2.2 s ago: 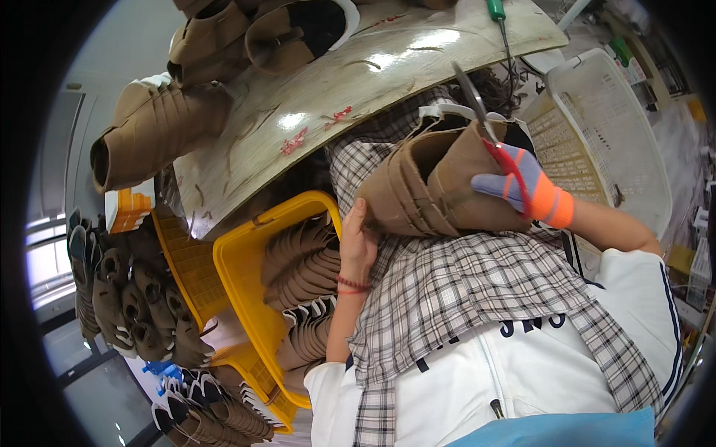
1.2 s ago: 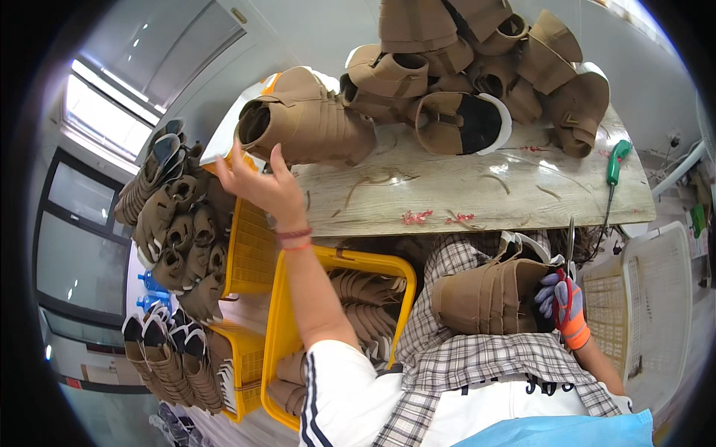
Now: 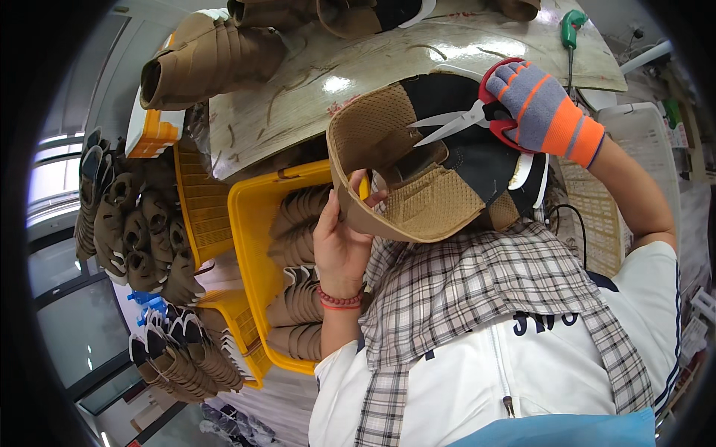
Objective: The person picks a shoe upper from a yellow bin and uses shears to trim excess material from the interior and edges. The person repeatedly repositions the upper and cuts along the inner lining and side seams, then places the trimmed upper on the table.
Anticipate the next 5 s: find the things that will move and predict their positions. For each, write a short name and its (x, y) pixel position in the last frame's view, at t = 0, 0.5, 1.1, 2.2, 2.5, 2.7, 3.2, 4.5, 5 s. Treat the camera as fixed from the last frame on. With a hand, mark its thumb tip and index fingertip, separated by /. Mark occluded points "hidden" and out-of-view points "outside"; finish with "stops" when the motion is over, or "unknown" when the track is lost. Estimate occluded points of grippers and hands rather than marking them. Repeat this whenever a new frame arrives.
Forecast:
red-handled shears: (479, 114) (470, 113) (472, 98) (421, 106) (423, 104) (431, 103) (471, 99) (454, 169) (442, 165)
brown shoe upper: (420, 162) (424, 161) (421, 151) (414, 152) (416, 152) (415, 153) (420, 152) (426, 186) (426, 177)
left hand: (328, 195)/(353, 199) (360, 159)/(360, 136) (362, 144)/(364, 125) (349, 148)/(361, 130) (352, 144)/(364, 126) (350, 146)/(360, 128) (349, 148)/(362, 128) (395, 226)/(391, 207) (400, 224)/(396, 206)
right hand: (505, 119)/(494, 90) (500, 116)/(485, 84) (503, 97)/(488, 72) (463, 105)/(447, 76) (453, 97)/(441, 72) (472, 102)/(456, 75) (503, 98)/(491, 70) (492, 165)/(476, 129) (477, 152)/(465, 129)

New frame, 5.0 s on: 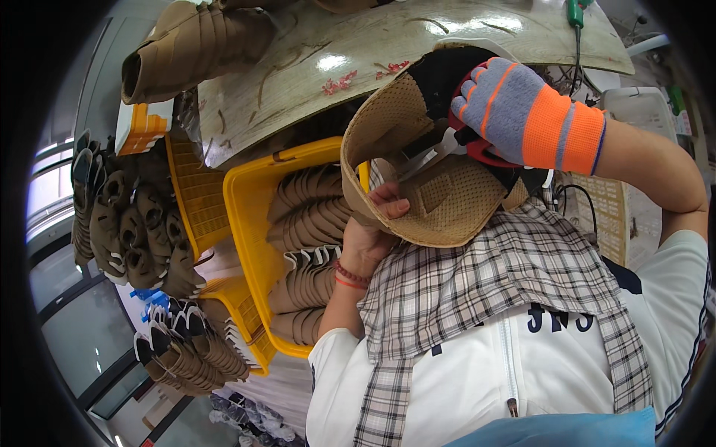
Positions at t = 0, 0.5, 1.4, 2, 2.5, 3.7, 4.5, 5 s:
red-handled shears: (450, 142) (502, 139) (503, 147) (481, 132) (479, 138) (468, 155) (456, 133) (445, 136)
left hand: (405, 205)/(400, 186) (407, 204)/(403, 180) (407, 201)/(414, 178) (407, 204)/(405, 180) (408, 203)/(415, 174) (408, 204)/(411, 178) (354, 156)/(360, 153) (348, 158)/(352, 146)
right hand: (486, 128)/(474, 104) (528, 148)/(515, 110) (538, 143)/(523, 114) (512, 139)/(501, 101) (513, 140)/(502, 107) (503, 173)/(509, 139) (508, 153)/(511, 124) (477, 171)/(491, 136)

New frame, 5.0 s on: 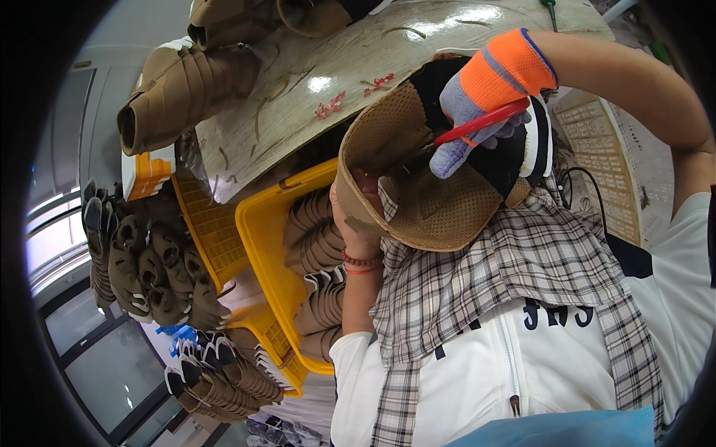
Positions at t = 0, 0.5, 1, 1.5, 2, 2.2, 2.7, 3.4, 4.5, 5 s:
red-handled shears: (439, 142) (489, 93) (618, 103) (514, 112) (543, 110) (556, 95) (576, 74) (466, 85) (452, 68) (429, 72)
nested stack of brown shoe uppers: (518, 193) (518, 193) (518, 193) (448, 165) (441, 176) (445, 171) (485, 204) stops
brown shoe upper: (427, 156) (421, 155) (529, 90) (504, 137) (513, 145) (514, 141) (518, 150) hidden hidden hidden
brown shoe upper: (149, 118) (149, 118) (149, 118) (149, 118) (149, 118) (152, 117) (62, 221) (409, 163) (407, 143) (400, 140)
left hand: (349, 177)/(352, 165) (356, 170)/(353, 155) (362, 111)/(358, 93) (375, 166)/(397, 154) (256, 158)/(237, 158) (161, 146)/(129, 143) (70, 305)/(66, 281) (312, 232)/(333, 189) (339, 167)/(335, 142) (339, 165)/(333, 144)
right hand: (475, 172)/(484, 134) (508, 161)/(485, 124) (571, 118)/(572, 74) (494, 148)/(484, 128) (543, 133)/(518, 121) (551, 111)/(529, 101) (571, 106)/(548, 65) (503, 88)/(477, 56) (486, 66)/(463, 38) (467, 69)/(436, 45)

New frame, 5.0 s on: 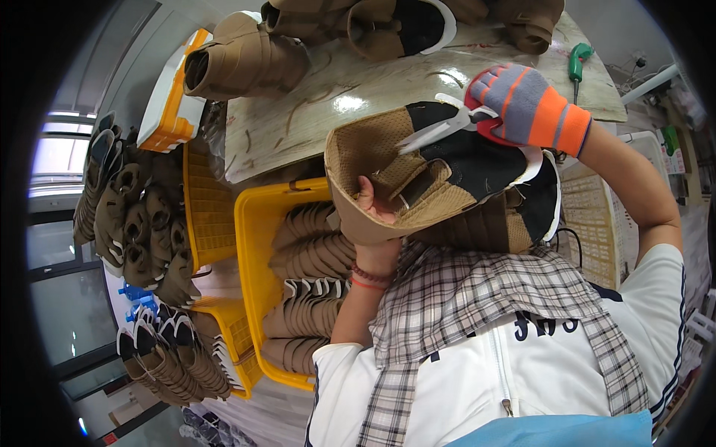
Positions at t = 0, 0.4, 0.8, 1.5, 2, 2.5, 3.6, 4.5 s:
red-handled shears: (463, 118) (426, 136) (429, 131) (484, 120) (491, 117) (490, 183) (457, 193) (507, 166)
brown shoe upper: (420, 171) (420, 174) (419, 174) (421, 177) (422, 181) (421, 195) (416, 208) (439, 197)
left hand: (361, 178)/(358, 159) (358, 177)/(366, 156) (356, 180)/(362, 157) (361, 179)/(365, 154) (359, 180)/(369, 156) (359, 189)/(363, 164) (400, 253)/(408, 233) (406, 245)/(412, 223)
right hand: (494, 124)/(475, 98) (459, 131)/(444, 101) (465, 123)/(452, 95) (509, 110)/(495, 81) (514, 106)/(504, 85) (525, 180)/(514, 155) (499, 190)/(480, 155) (531, 192)/(522, 135)

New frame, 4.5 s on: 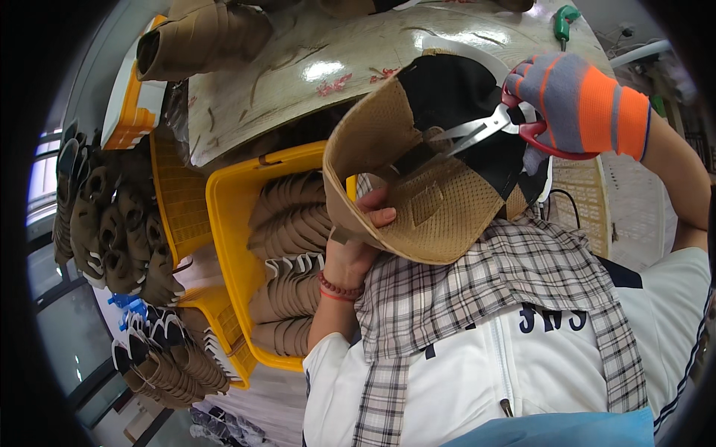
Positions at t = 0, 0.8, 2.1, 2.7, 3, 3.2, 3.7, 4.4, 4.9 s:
red-handled shears: (499, 120) (477, 147) (473, 142) (439, 141) (436, 146) (462, 136) (563, 63) (521, 111) (562, 117)
nested stack of brown shoe uppers: (518, 202) (518, 202) (518, 202) (518, 202) (518, 202) (518, 202) (518, 202) (434, 158) (439, 165)
brown shoe upper: (423, 156) (422, 160) (424, 166) (415, 162) (414, 163) (416, 159) (502, 59) (503, 138) (515, 152)
left hand: (389, 212)/(394, 188) (398, 217)/(402, 189) (358, 187)/(350, 163) (329, 173)/(340, 158) (353, 174)/(351, 165) (338, 162)/(354, 145) (449, 48)/(448, 21) (363, 160)/(384, 151) (193, 94)/(157, 88)
right hand: (527, 148)/(514, 87) (510, 162)/(501, 117) (506, 174)/(512, 141) (468, 177)/(484, 141) (465, 183)/(486, 147) (472, 155)/(484, 134) (503, 127)/(507, 55) (487, 142)/(484, 119) (561, 129)/(532, 123)

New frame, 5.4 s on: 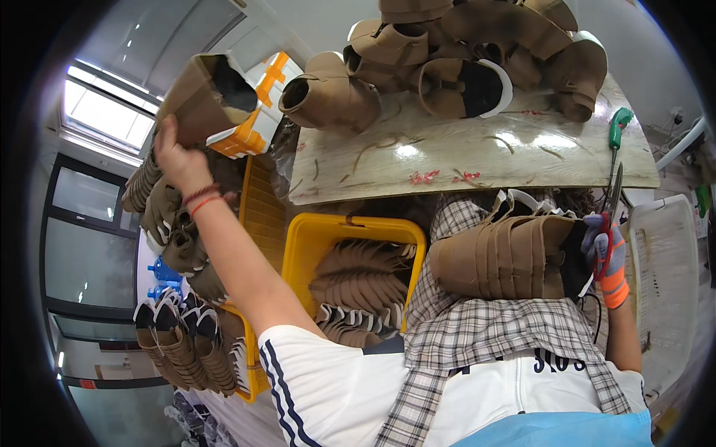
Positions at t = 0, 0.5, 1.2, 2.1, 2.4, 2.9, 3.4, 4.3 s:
red-handled shears: (609, 220) (554, 180) (517, 181) (485, 187) (483, 190) (485, 188) (531, 184) (538, 231)
nested stack of brown shoe uppers: (492, 260) (536, 280) stops
brown shoe upper: (207, 103) (421, 198) (479, 224) (475, 227) (474, 226) (478, 228) (478, 224) (479, 238)
left hand: (169, 121)/(171, 116) (341, 237)/(356, 215) (402, 247)/(419, 228) (399, 242)/(415, 252) (402, 242)/(415, 255) (406, 239)/(419, 252) (409, 240)/(420, 253) (425, 269)/(438, 262)
right hand: (600, 237)/(589, 217) (566, 189)/(567, 160) (544, 181)/(529, 154) (513, 186)/(498, 155) (515, 184)/(499, 158) (519, 187)/(510, 162) (556, 180)/(540, 155) (567, 226)/(554, 205)

